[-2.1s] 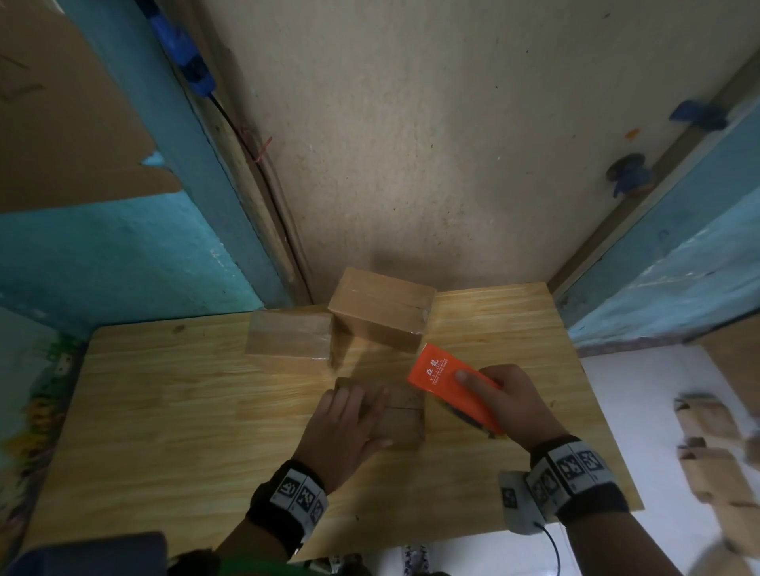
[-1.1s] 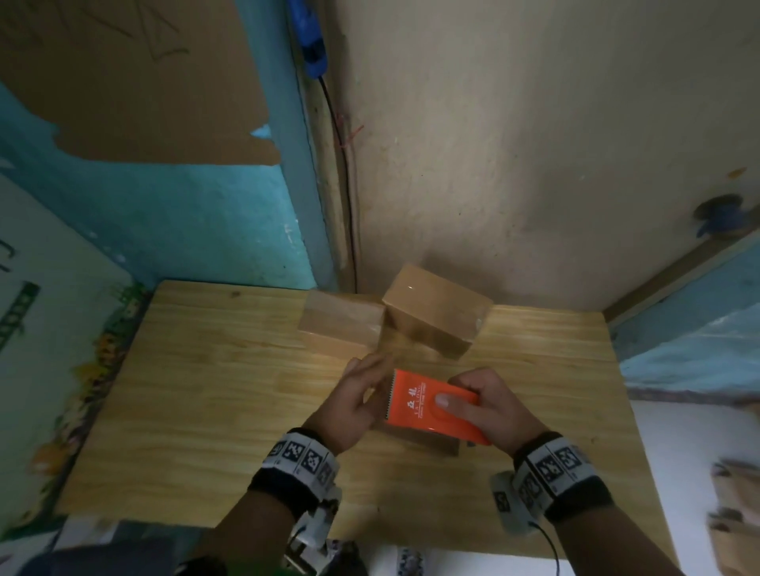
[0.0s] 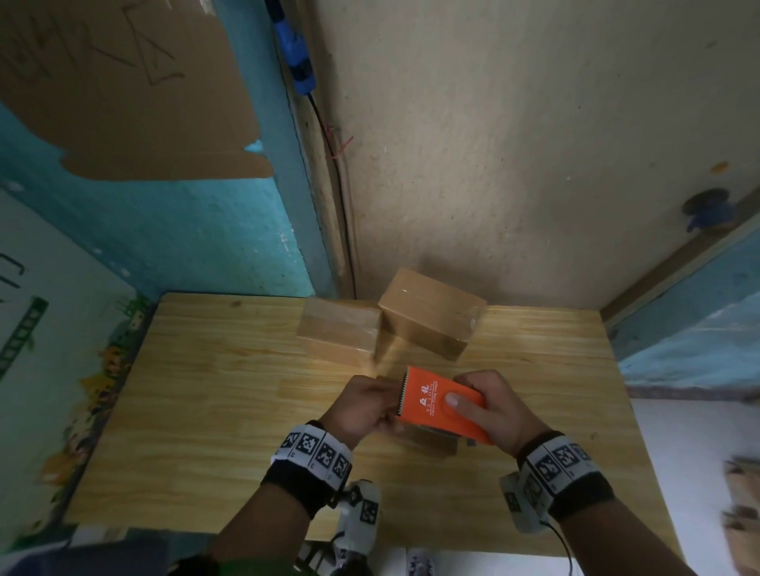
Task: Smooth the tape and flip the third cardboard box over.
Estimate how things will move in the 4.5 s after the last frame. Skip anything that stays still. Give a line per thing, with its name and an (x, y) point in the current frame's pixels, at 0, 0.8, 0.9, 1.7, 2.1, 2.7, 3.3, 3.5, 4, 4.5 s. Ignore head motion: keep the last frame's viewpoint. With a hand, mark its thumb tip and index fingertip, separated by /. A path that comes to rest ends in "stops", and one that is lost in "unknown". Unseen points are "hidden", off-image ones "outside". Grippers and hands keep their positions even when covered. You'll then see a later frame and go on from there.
orange tape dispenser with tape roll: (442, 405) (436, 405) (436, 404) (436, 408) (435, 407) (434, 406) (434, 407) (438, 405) (439, 406) (446, 389)
left hand: (405, 394)/(413, 403) (393, 404)/(398, 410) (393, 410)/(396, 411) (407, 405)/(412, 413) (416, 392)/(412, 407) (393, 395)/(402, 398) (395, 391)/(406, 395) (403, 396)/(411, 394) (390, 390)/(386, 392) (406, 392)/(422, 391)
right hand: (445, 395)/(446, 402) (440, 394)/(445, 405) (440, 394)/(446, 404) (442, 398)/(444, 405) (439, 397)/(440, 403) (438, 396)/(440, 402) (439, 398)/(438, 401) (440, 394)/(442, 399) (443, 398)/(445, 404) (450, 360)/(452, 372)

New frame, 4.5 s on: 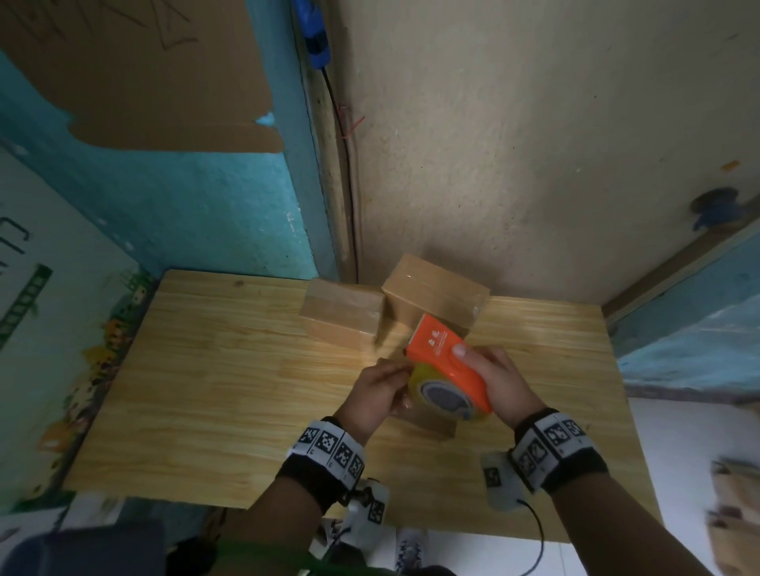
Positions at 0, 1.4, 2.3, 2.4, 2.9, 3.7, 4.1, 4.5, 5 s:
orange tape dispenser with tape roll: (446, 373) (456, 385) (440, 373) (443, 371) (429, 376) (440, 360) (451, 355) stops
left hand: (407, 375)/(423, 374) (428, 395)/(439, 368) (387, 346)/(413, 357) (393, 338)/(417, 364) (393, 364)/(409, 376) (411, 382)/(410, 385) (417, 391)/(425, 377) (417, 393)/(422, 378) (414, 390)/(421, 382)
right hand: (453, 344)/(453, 356) (457, 334)/(447, 371) (444, 346)/(453, 369) (458, 351)/(461, 361) (446, 358)/(448, 363) (446, 326)/(438, 354) (477, 316)/(443, 323) (480, 316)/(449, 327) (486, 317)/(455, 328)

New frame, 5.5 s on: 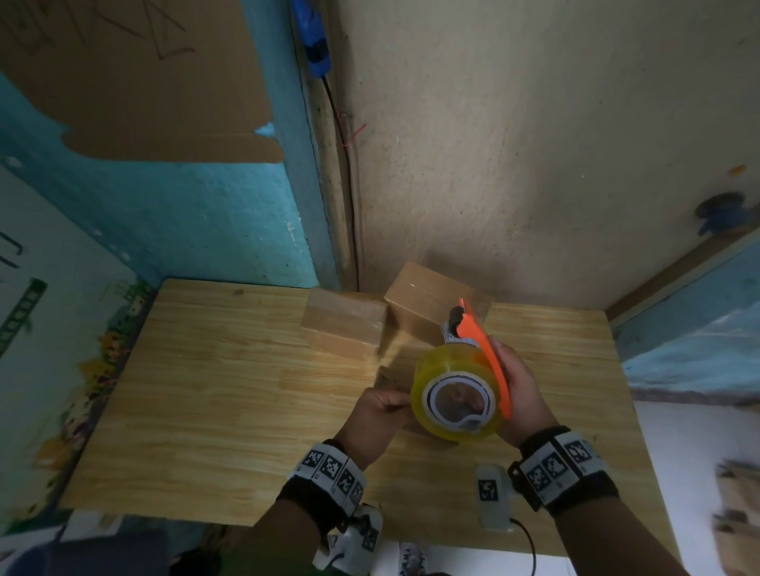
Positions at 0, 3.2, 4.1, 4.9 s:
orange tape dispenser with tape roll: (461, 380) (424, 404) stops
left hand: (421, 407)/(429, 398) (413, 384)/(423, 379) (411, 398)/(409, 397) (410, 403)/(412, 388)
right hand: (491, 337)/(458, 347) (427, 386)/(446, 407) (423, 386)/(440, 405) (425, 387)/(439, 404)

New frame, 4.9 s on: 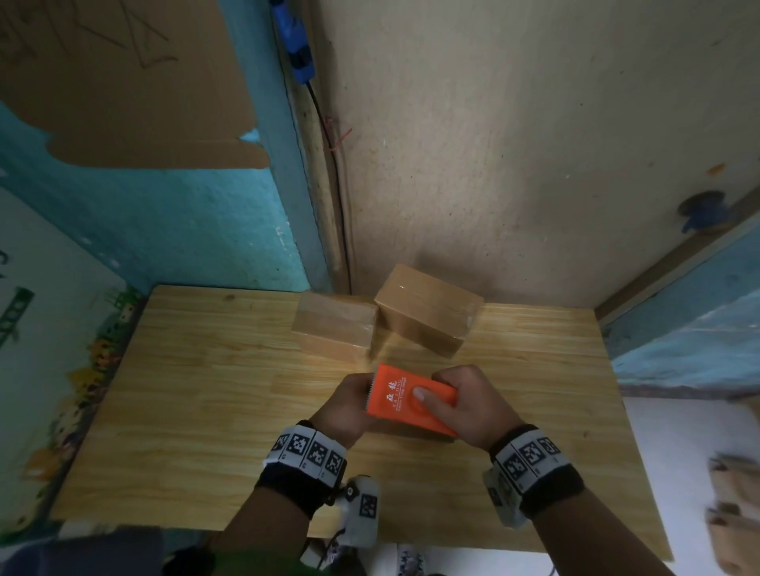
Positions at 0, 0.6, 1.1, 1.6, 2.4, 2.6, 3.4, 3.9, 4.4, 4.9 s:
orange tape dispenser with tape roll: (410, 400) (405, 394) (404, 396) (400, 398) (397, 395) (395, 396) (397, 394) (398, 394) (392, 400) (388, 403)
left hand: (401, 404)/(402, 389) (390, 398)/(395, 396) (392, 394)/(398, 393) (388, 398)/(394, 397) (382, 401)/(386, 408) (380, 405)/(384, 408) (384, 396)/(386, 407) (378, 397)/(388, 403) (384, 396)/(390, 404) (380, 397)/(384, 407)
right hand: (414, 388)/(429, 405) (407, 384)/(426, 402) (407, 386)/(429, 407) (405, 387)/(427, 406) (400, 385)/(423, 404) (399, 386)/(424, 404) (400, 383)/(425, 404) (400, 384)/(423, 402) (395, 391)/(420, 409) (391, 395)/(420, 411)

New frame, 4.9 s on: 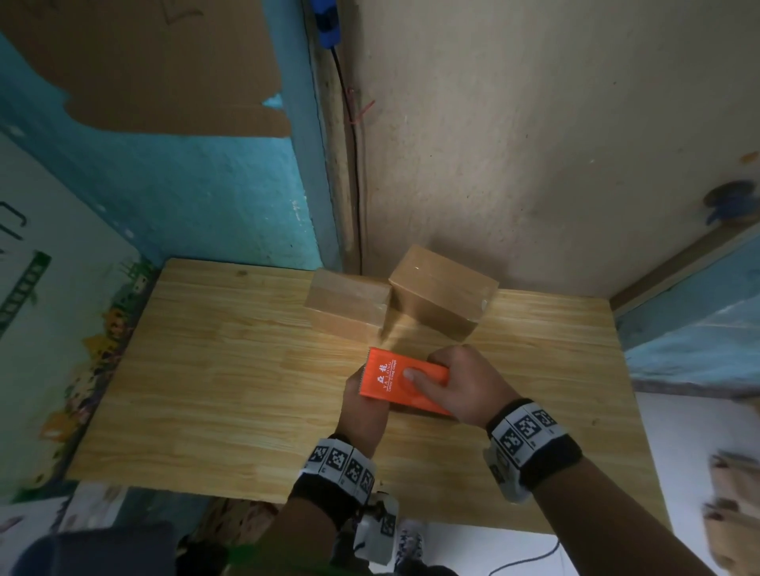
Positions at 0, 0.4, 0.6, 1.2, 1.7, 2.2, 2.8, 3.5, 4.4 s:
orange tape dispenser with tape roll: (403, 380) (405, 383) (405, 384) (406, 384) (400, 384) (402, 373) (445, 375) (497, 357) (465, 362)
left hand: (393, 375)/(397, 385) (395, 373)/(399, 379) (394, 378)/(399, 379) (389, 389)/(396, 386) (422, 426)/(422, 431) (386, 391)/(392, 373) (387, 388)/(371, 347) (395, 386)/(410, 369) (397, 390)/(412, 386)
right hand: (407, 372)/(433, 389) (408, 372)/(434, 390) (408, 372)/(436, 390) (407, 372)/(429, 385) (405, 376)/(436, 390) (399, 361)/(439, 381) (436, 358)/(471, 383) (503, 319)/(492, 352) (489, 324)/(465, 337)

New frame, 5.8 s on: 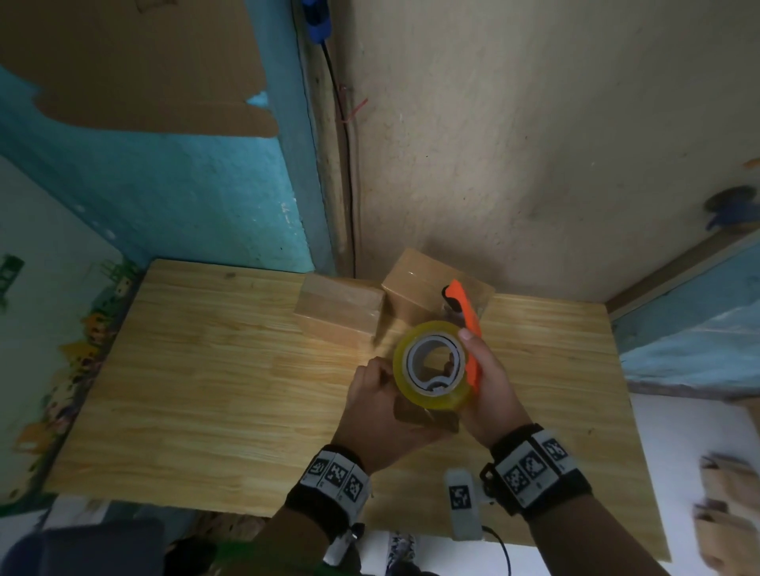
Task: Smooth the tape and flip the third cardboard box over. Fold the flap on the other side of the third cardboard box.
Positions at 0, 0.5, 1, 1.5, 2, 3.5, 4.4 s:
orange tape dispenser with tape roll: (439, 355) (443, 356) (460, 364) (465, 369) (453, 372) (431, 370) (436, 371)
left hand: (449, 434)/(424, 378) (427, 408)/(424, 404) (396, 391)/(405, 401) (392, 391)/(398, 399) (387, 390)/(396, 392) (264, 366)/(271, 369) (276, 350)/(295, 372)
right hand: (463, 332)/(436, 333) (465, 334)/(438, 337) (479, 338)/(452, 342) (471, 400)/(487, 390) (458, 407)/(474, 390) (442, 407)/(452, 390) (450, 413)/(452, 393)

